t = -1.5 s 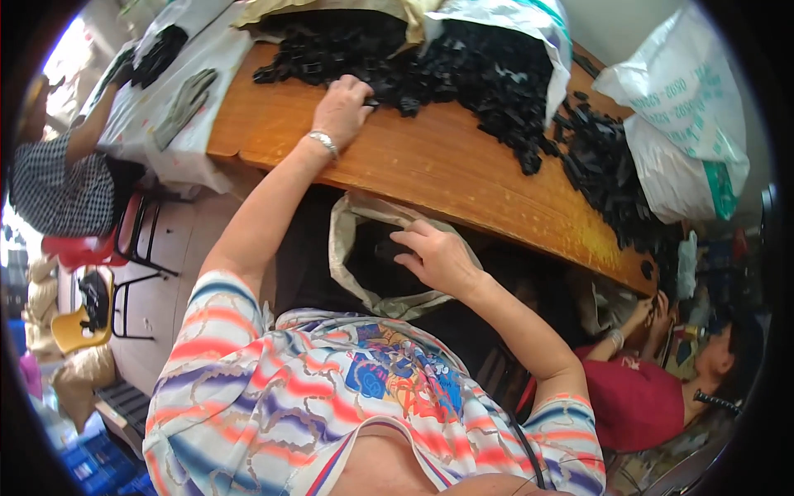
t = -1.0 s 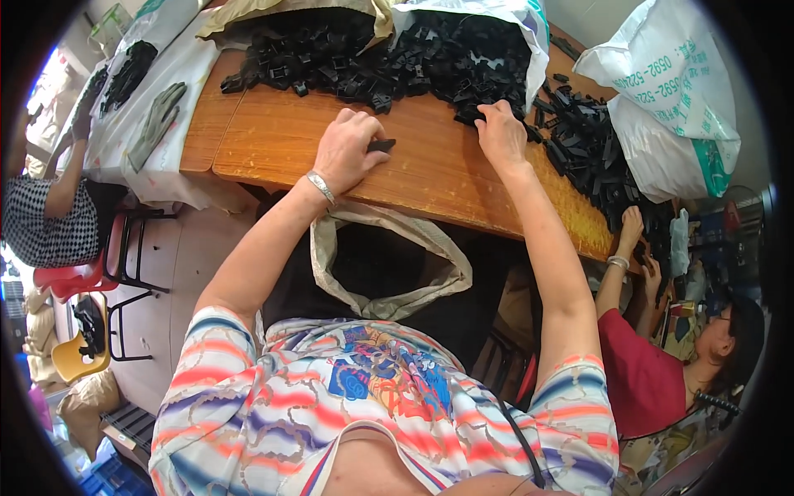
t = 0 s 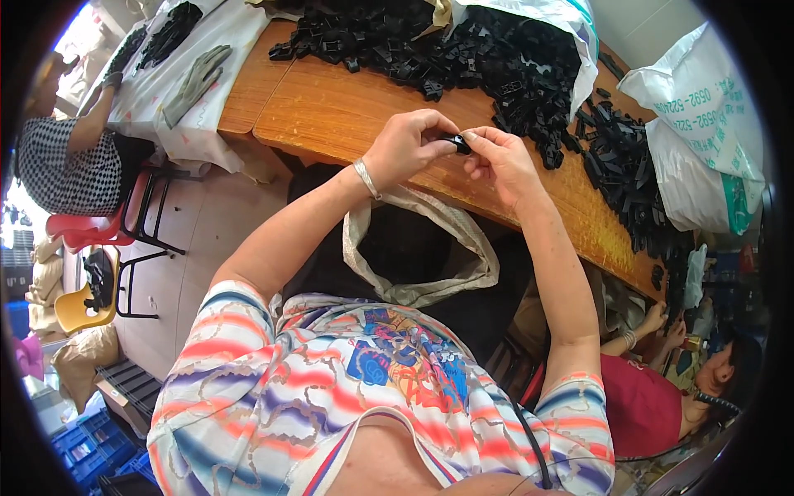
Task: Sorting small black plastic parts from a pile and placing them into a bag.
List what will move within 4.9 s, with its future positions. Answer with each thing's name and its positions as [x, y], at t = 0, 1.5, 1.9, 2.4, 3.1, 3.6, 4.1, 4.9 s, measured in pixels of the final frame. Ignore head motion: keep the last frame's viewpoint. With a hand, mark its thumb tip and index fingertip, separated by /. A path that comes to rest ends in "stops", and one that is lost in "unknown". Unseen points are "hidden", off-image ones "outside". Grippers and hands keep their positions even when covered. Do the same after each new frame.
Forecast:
black plastic buckle frame: [449, 139] [418, 143] [423, 184] hidden hidden hidden hidden hidden
black plastic buckle insert: [463, 145] [426, 145] [429, 188] hidden hidden hidden hidden hidden
black plastic buckle frame: hidden hidden hidden [424, 83] [422, 128] [421, 129] [416, 129] hidden
black plastic buckle insert: hidden hidden hidden [499, 123] [478, 139] [443, 128] [422, 132] hidden
black plastic buckle insert: hidden hidden hidden hidden [464, 109] [464, 109] [464, 109] [509, 133]
black plastic buckle frame: hidden hidden hidden hidden [428, 87] [428, 87] [428, 87] [458, 116]
left hand: [452, 143]/[455, 131] [419, 153]/[411, 138] [414, 114]/[422, 102] [422, 93]/[417, 84] [418, 137]/[415, 121] [413, 135]/[413, 120] [413, 134]/[413, 119] [453, 114]/[456, 109]
right hand: [466, 135]/[458, 138] [437, 155]/[430, 132] [433, 196]/[433, 177] [492, 149]/[492, 141] [485, 144]/[487, 132] [447, 136]/[448, 123] [435, 145]/[433, 132] [507, 144]/[512, 132]

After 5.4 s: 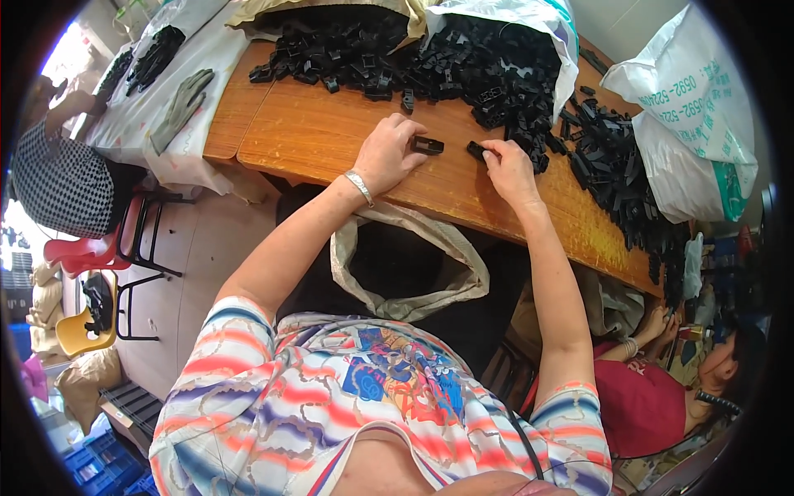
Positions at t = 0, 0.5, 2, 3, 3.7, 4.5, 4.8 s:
black plastic buckle insert: [476, 150] [444, 144] hidden hidden hidden hidden hidden
black plastic buckle frame: [408, 100] [408, 100] [408, 113] [411, 132] [412, 134] [396, 216] hidden
black plastic buckle insert: hidden hidden [491, 121] [427, 133] [428, 133] [408, 217] hidden
left hand: [421, 152]/[420, 131] [416, 152]/[416, 137] [419, 116]/[407, 112] [406, 142]/[405, 126] [409, 142]/[403, 126] [382, 115]/[383, 99] [379, 107]/[375, 103]
right hand: [482, 153]/[481, 144] [448, 151]/[449, 137] [499, 130]/[493, 117] [424, 138]/[428, 125] [428, 139]/[430, 127] [411, 228]/[410, 211] [432, 197]/[430, 191]

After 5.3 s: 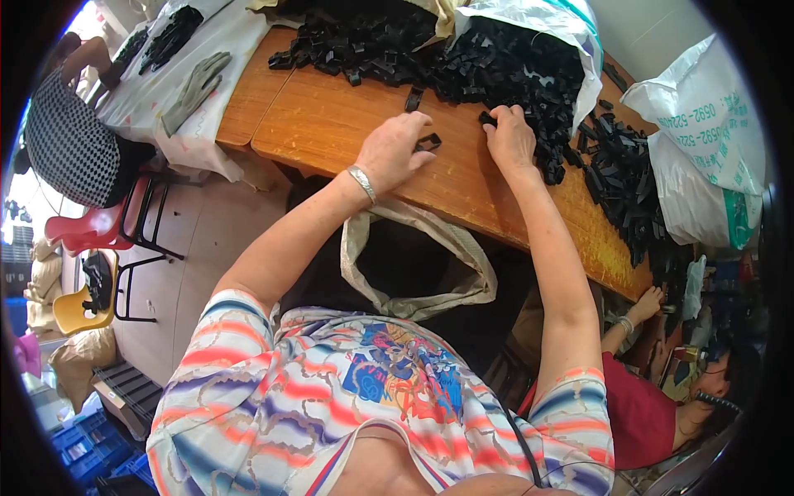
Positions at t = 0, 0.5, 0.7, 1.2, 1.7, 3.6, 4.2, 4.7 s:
black plastic buckle frame: [428, 143] [447, 170] [444, 163] [444, 162] [442, 186] hidden hidden hidden
black plastic buckle insert: [489, 119] [489, 152] [463, 162] [460, 164] [449, 191] hidden hidden hidden
black plastic buckle frame: [414, 98] [414, 98] [414, 98] [414, 98] [414, 98] [432, 147] [414, 241] hidden
black plastic buckle insert: hidden hidden hidden hidden hidden [446, 151] [423, 244] hidden
left hand: [430, 152]/[428, 121] [433, 161]/[451, 153] [433, 166]/[441, 151] [436, 168]/[439, 154] [425, 162]/[436, 156] [426, 154]/[427, 138] [418, 106]/[433, 99] [434, 111]/[432, 108]
right hand: [486, 125]/[493, 113] [486, 161]/[493, 147] [463, 170]/[466, 154] [459, 168]/[458, 155] [450, 198]/[451, 181] [450, 155]/[444, 140] [425, 252]/[425, 236] [454, 112]/[459, 99]

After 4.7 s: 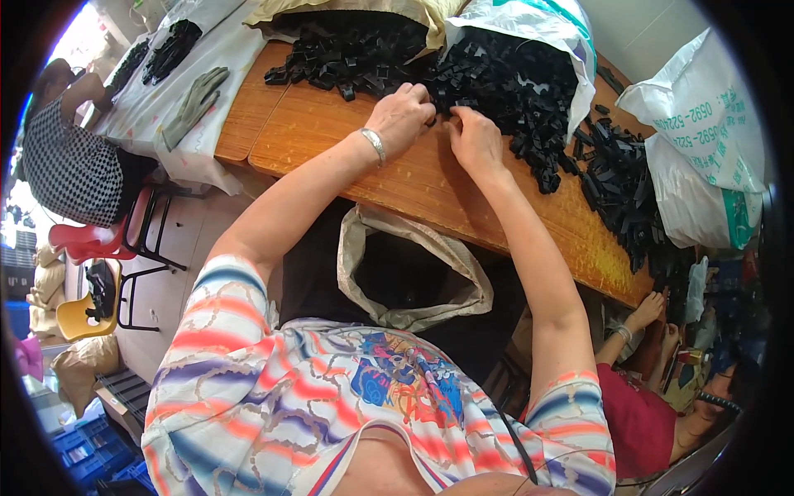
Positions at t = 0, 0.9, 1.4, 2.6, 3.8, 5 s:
black plastic buckle frame: [429, 118] [418, 146] [415, 143] [411, 207] hidden hidden
black plastic buckle insert: [449, 114] [455, 143] [432, 144] [418, 210] hidden hidden
black plastic buckle insert: hidden hidden hidden hidden [473, 141] [436, 156]
left hand: [426, 123]/[425, 120] [409, 154]/[406, 133] [410, 154]/[406, 137] [400, 147]/[415, 142] [414, 156]/[413, 139] [415, 163]/[413, 146]
right hand: [447, 123]/[451, 110] [455, 148]/[462, 132] [429, 150]/[431, 138] [425, 220]/[418, 193] [461, 143]/[472, 133] [436, 161]/[440, 151]

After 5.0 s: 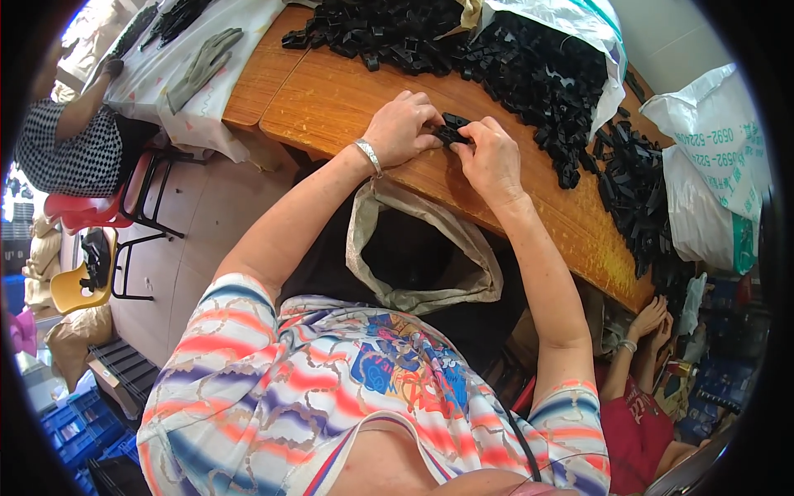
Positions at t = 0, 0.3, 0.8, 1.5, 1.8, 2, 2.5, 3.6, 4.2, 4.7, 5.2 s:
black plastic buckle frame: [443, 134] [442, 131] [440, 150] hidden hidden hidden hidden hidden hidden hidden hidden
black plastic buckle insert: [458, 138] [448, 135] [452, 154] hidden hidden hidden hidden hidden hidden hidden hidden
black plastic buckle insert: [455, 120] [455, 120] [455, 120] [454, 119] [457, 133] [463, 147] [453, 130] [427, 153] hidden hidden hidden
black plastic buckle frame: hidden hidden hidden [372, 65] [376, 79] [401, 92] [407, 113] [417, 149] hidden hidden hidden
black plastic buckle frame: hidden hidden hidden hidden hidden hidden hidden hidden [417, 90] [417, 134] [413, 131]
left hand: [435, 142]/[435, 125] [435, 140]/[433, 124] [431, 157]/[433, 140] [365, 58]/[372, 50] [375, 81]/[373, 66] [399, 99]/[393, 85] [403, 122]/[405, 95] [395, 123]/[407, 109] [405, 93]/[419, 77] [410, 143]/[417, 126] [407, 138]/[414, 116]
right hand: [458, 143]/[463, 133] [458, 147]/[460, 135] [451, 159]/[457, 152] [460, 126]/[463, 112] [455, 141]/[465, 131] [461, 159]/[474, 150] [454, 139]/[457, 124] [427, 159]/[425, 140] [453, 159]/[450, 153] [460, 72]/[474, 74] [461, 130]/[470, 148]

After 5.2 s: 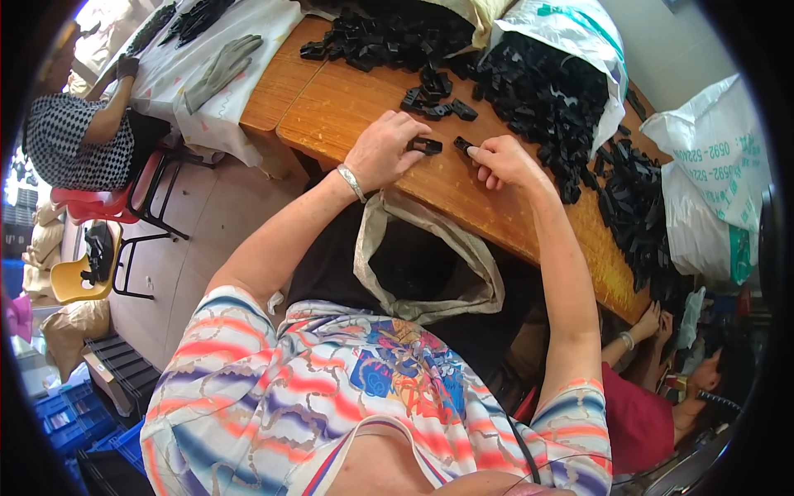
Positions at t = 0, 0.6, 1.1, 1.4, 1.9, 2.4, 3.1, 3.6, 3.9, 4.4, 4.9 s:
black plastic buckle frame: [426, 145] [426, 145] [418, 148] [429, 162] hidden hidden hidden hidden hidden hidden hidden
black plastic buckle insert: [465, 148] [450, 142] [426, 149] [438, 166] hidden hidden hidden hidden hidden hidden hidden
black plastic buckle frame: hidden hidden hidden hidden [409, 85] [413, 109] [426, 149] [425, 143] [424, 144] [427, 186] hidden
black plastic buckle insert: hidden hidden hidden hidden hidden hidden [496, 113] [442, 147] [439, 147] [436, 190] hidden
black plastic buckle frame: hidden hidden hidden hidden hidden hidden [421, 111] [421, 111] [421, 111] [421, 111] [440, 154]
left hand: [419, 151]/[426, 131] [417, 154]/[416, 138] [417, 152]/[416, 137] [410, 150]/[422, 146] [412, 89]/[403, 79] [415, 118]/[416, 101] [423, 157]/[418, 141] [424, 153]/[421, 137] [426, 153]/[423, 137] [403, 122]/[419, 112] [424, 156]/[425, 144]
right hand: [471, 146]/[478, 164] [453, 151]/[457, 139] [438, 158]/[437, 150] [444, 171]/[441, 158] [427, 236]/[428, 230] [463, 115]/[466, 102] [495, 123]/[501, 115] [448, 157]/[445, 141] [445, 151]/[436, 135] [440, 199]/[440, 181] [513, 156]/[512, 150]

